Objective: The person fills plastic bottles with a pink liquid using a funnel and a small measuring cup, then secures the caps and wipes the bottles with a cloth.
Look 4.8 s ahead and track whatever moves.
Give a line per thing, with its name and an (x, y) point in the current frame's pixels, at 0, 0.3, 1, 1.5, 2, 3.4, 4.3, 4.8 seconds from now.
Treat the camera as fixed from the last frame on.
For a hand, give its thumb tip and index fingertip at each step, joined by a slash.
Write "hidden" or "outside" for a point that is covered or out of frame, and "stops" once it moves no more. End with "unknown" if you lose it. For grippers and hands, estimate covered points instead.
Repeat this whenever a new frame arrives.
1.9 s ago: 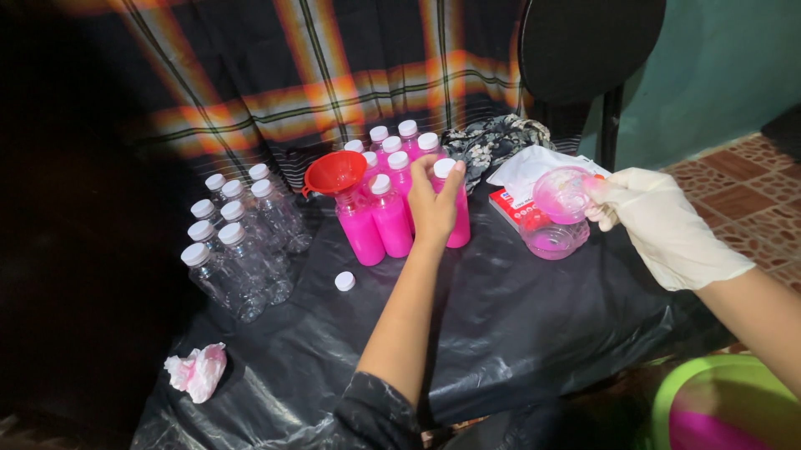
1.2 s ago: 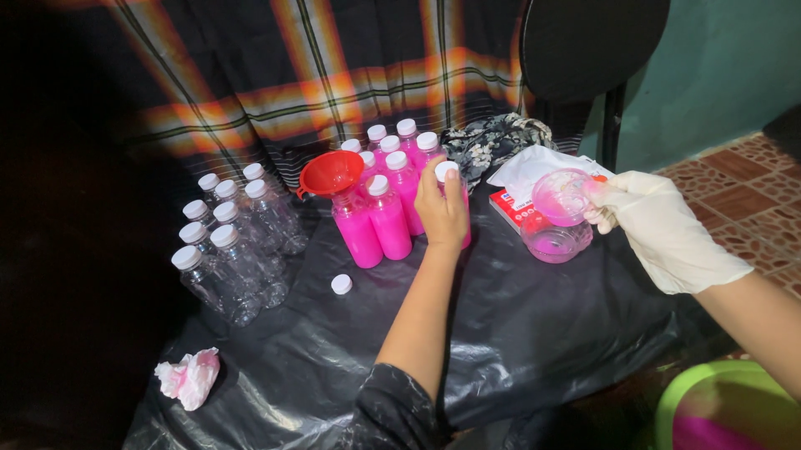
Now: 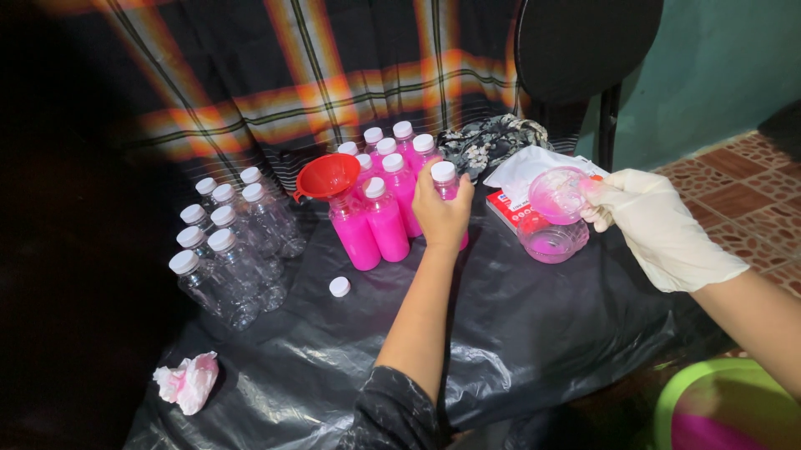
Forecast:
red plastic funnel: (328, 176) (328, 176) (328, 176) (328, 176) (328, 176) (328, 176) (333, 170) (324, 160)
white bottle cap: (443, 171) (443, 170) (442, 169) (442, 169) (442, 171) hidden (472, 210) (472, 210)
left hand: (462, 177)/(438, 160) (464, 179)/(439, 163) (465, 178)/(437, 163) (464, 180)/(423, 160) (465, 181)/(436, 164) (474, 190)/(460, 164) (297, 186)/(306, 194) (286, 177)/(293, 188)

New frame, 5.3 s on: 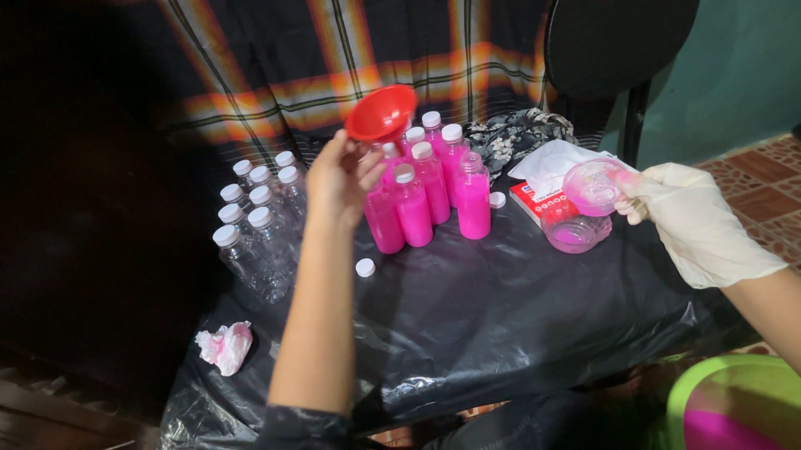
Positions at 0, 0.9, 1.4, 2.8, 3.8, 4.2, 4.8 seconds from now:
red plastic funnel: (382, 115) (466, 137) stops
small clear measuring cup: (595, 188) (596, 178) (515, 89) (458, 86) stops
left hand: (343, 133)/(351, 146) (428, 147)/(436, 158) (421, 161)/(436, 179) (374, 196)/(384, 197) stops
right hand: (616, 174)/(622, 195) (620, 170)/(627, 186) (542, 73)/(545, 90) (477, 95)/(501, 103) (472, 98)/(507, 117) stops

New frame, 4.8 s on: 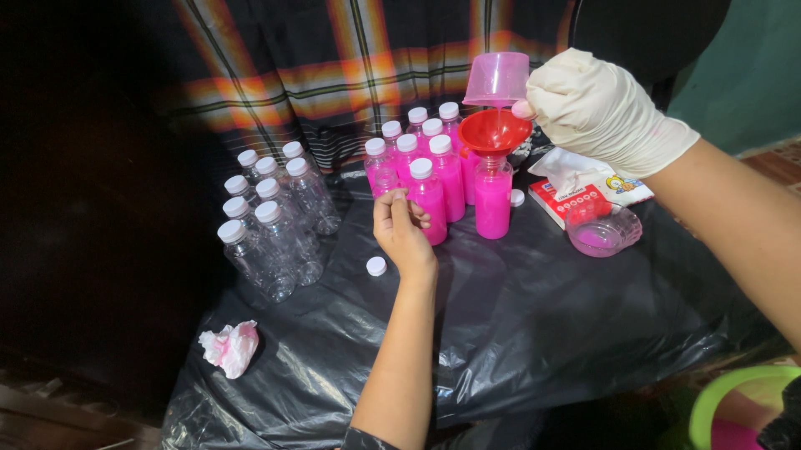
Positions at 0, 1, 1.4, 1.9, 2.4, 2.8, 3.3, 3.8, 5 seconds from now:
small clear measuring cup: (497, 80) (500, 110) (494, 110) (502, 99) (539, 86) (625, 197) (629, 240) stops
left hand: (397, 195)/(406, 196) (397, 196)/(406, 197) (398, 195)/(407, 196) (398, 196)/(408, 197) (398, 197)/(405, 196) (407, 196)/(415, 196) (440, 182)/(446, 185) (463, 153)/(461, 162) (464, 148)/(469, 165)
right hand: (514, 93)/(555, 114) (519, 117)/(555, 140) (513, 121)/(542, 139) (521, 109)/(548, 125) (564, 77)/(569, 93) (643, 197)/(661, 201) (656, 199)/(671, 234) (571, 147)/(582, 132) (567, 174)/(545, 159)

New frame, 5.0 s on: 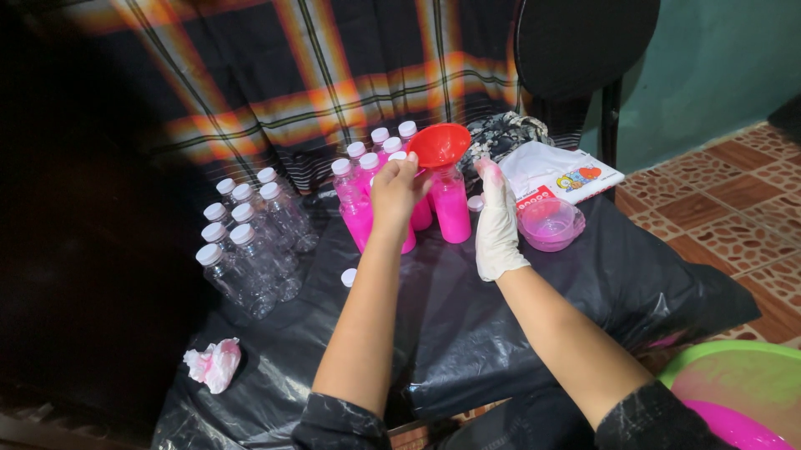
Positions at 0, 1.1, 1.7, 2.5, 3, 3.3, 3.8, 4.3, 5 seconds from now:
red plastic funnel: (439, 146) (441, 148) (443, 147) (418, 128) (418, 133) (415, 125) (318, 140) (314, 154) (333, 168)
left hand: (410, 153)/(419, 168) (414, 152)/(420, 163) (413, 152)/(419, 163) (389, 139)/(396, 153) (391, 146)/(396, 157) (385, 141)/(394, 155) (284, 150)/(296, 166) (284, 162)/(294, 172) (306, 175)/(308, 191)
right hand: (490, 166)/(479, 156) (495, 168)/(485, 158) (495, 167)/(485, 158) (497, 166)/(487, 156) (499, 166)/(490, 155) (496, 164)/(488, 155) (495, 165)/(485, 154) (496, 163)/(487, 153) (459, 132)/(466, 119)

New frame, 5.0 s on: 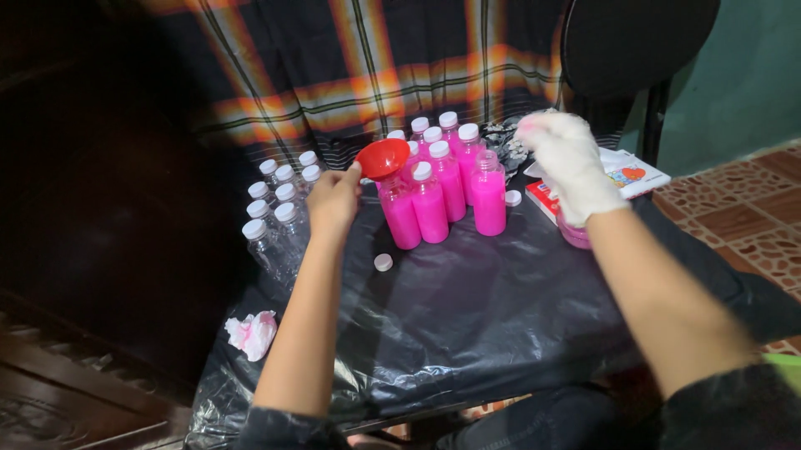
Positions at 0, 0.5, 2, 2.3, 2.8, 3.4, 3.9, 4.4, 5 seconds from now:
white bottle cap: (512, 198) (512, 198) (513, 135) (485, 142) (483, 149) (477, 151) (482, 154) stops
left hand: (358, 165)/(356, 180) (440, 205)/(437, 193) (500, 207)/(465, 176) (500, 205)/(467, 175) stops
right hand: (510, 131)/(517, 119) (515, 141)/(507, 146) (505, 136)/(508, 129) (479, 145)/(476, 138) (474, 144)/(472, 126) (477, 132)/(459, 138) (489, 121)/(475, 127) (476, 162)/(470, 135) (473, 167)/(468, 146)

